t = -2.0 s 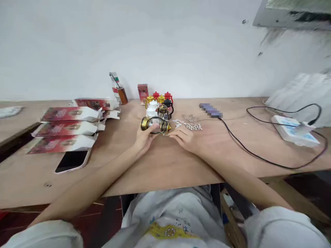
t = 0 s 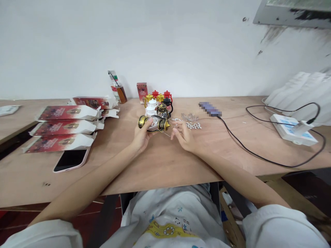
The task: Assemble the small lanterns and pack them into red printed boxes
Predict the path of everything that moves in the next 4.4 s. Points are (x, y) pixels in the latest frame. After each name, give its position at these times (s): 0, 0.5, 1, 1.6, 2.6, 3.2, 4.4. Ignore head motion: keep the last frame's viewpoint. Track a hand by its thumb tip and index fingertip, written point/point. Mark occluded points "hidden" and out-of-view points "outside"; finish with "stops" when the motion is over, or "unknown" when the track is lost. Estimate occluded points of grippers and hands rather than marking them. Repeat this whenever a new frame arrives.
black and gold lantern: (154, 124) (157, 125) (159, 128) (159, 128) (160, 125) (169, 130) (164, 130)
left hand: (154, 118)/(151, 119) (159, 124)/(149, 117) (162, 128)/(152, 119) (164, 131)/(151, 118) (161, 126)/(151, 122) (169, 139)/(165, 131) (156, 142)/(158, 134)
right hand: (174, 130)/(171, 125) (174, 126)/(172, 129) (176, 124)/(171, 128) (174, 125)/(171, 130) (183, 123)/(179, 118) (185, 123)/(181, 114) (171, 139)/(165, 136)

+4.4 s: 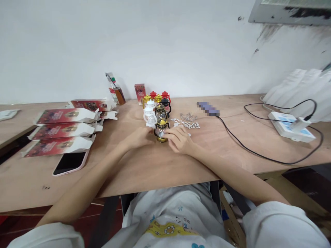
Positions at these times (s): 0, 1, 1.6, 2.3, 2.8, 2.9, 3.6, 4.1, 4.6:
red printed box: (66, 116) hidden (108, 96) (176, 92) (196, 95) (197, 94) (193, 97) (192, 100) (188, 100)
right hand: (169, 139)/(163, 137) (166, 142)/(162, 141) (169, 138)/(166, 134) (192, 118)/(192, 111) (207, 106)/(205, 111) (206, 106)/(204, 111) (199, 110)/(192, 107) (194, 108)/(196, 105) (204, 105)/(198, 101)

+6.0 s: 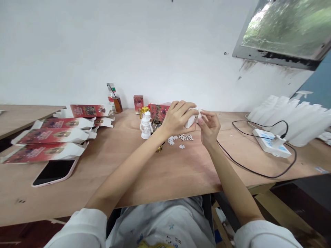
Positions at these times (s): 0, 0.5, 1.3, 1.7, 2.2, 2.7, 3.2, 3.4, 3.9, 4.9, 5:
black and gold lantern: (159, 147) (159, 147) (159, 147) (159, 147) (159, 147) (159, 147) (159, 147) (159, 147) (159, 147) (173, 123) (171, 124)
red printed box: (170, 114) (169, 113) (169, 113) (169, 113) (170, 112) (175, 114) (175, 114) (175, 113) (187, 107) (149, 136) (153, 136)
left hand: (195, 120)/(196, 115) (195, 121)/(196, 116) (198, 125)/(201, 113) (197, 125)/(202, 114) (199, 127)/(202, 118) (205, 133)/(207, 121) (201, 130)/(206, 117) (202, 133)/(206, 120) (190, 122)/(191, 94) (151, 146)/(141, 124) (157, 150)/(149, 125)
right hand: (199, 119)/(202, 114) (195, 120)/(200, 112) (197, 119)/(201, 111) (195, 121)/(200, 112) (196, 123)/(199, 109) (203, 127)/(195, 113) (203, 121)/(195, 114) (200, 121)/(196, 112) (177, 138)/(173, 135) (175, 127)/(183, 104) (180, 119)/(181, 99)

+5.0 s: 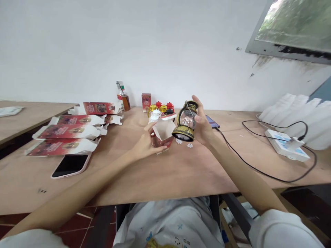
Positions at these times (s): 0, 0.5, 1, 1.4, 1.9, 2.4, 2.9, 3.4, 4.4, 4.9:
black and gold lantern: (187, 122) (173, 120) (168, 130) (170, 139) hidden hidden hidden hidden hidden hidden
red printed box: (162, 134) (167, 142) (166, 142) (168, 142) (167, 144) (167, 144) (178, 110) (161, 85) (156, 99) (156, 99)
left hand: (167, 148)/(159, 122) (169, 148)/(156, 127) (169, 149)/(157, 124) (168, 151)/(169, 133) (168, 148)/(169, 134) (168, 149)/(165, 131) (167, 150)/(159, 129) (168, 155)/(170, 150) (167, 154)/(170, 151) (158, 139)/(152, 128)
right hand: (193, 118)/(193, 97) (170, 119)/(182, 99) (162, 134)/(166, 133) (176, 121)/(171, 118) (170, 136)/(160, 124) (167, 140)/(156, 131) (182, 120)/(190, 88) (161, 88)/(161, 76) (160, 95)/(158, 85) (210, 145)/(215, 133)

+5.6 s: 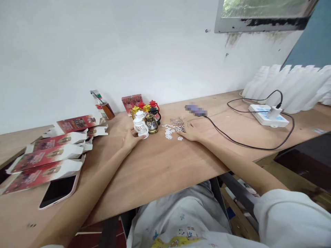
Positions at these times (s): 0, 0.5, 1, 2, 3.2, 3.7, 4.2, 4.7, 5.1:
white lantern: (141, 127) (140, 129) (148, 133) (149, 139) (155, 144) stops
left hand: (147, 136)/(138, 129) (145, 136)/(135, 125) (150, 141)/(142, 129) (153, 141)/(147, 135) (158, 144)/(154, 139) stops
right hand: (178, 131)/(181, 120) (180, 131)/(180, 128) (182, 130)/(181, 130) (186, 128)/(183, 129) (157, 146)/(158, 150) (158, 148)/(155, 151) (182, 125)/(183, 123) (182, 126)/(183, 127) (159, 141)/(160, 142)

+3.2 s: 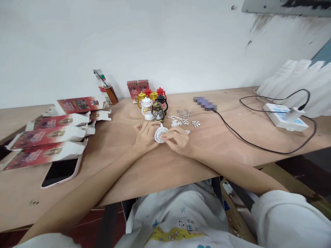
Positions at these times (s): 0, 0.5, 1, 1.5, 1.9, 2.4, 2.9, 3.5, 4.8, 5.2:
right hand: (163, 137)/(164, 141) (164, 139)/(160, 142) (190, 117)/(191, 115) (190, 119)/(190, 120) (166, 132)/(166, 133) (167, 132)/(167, 133) (195, 125)/(191, 125) (195, 124)/(190, 124) (164, 136)/(163, 136) (164, 135)/(165, 133)

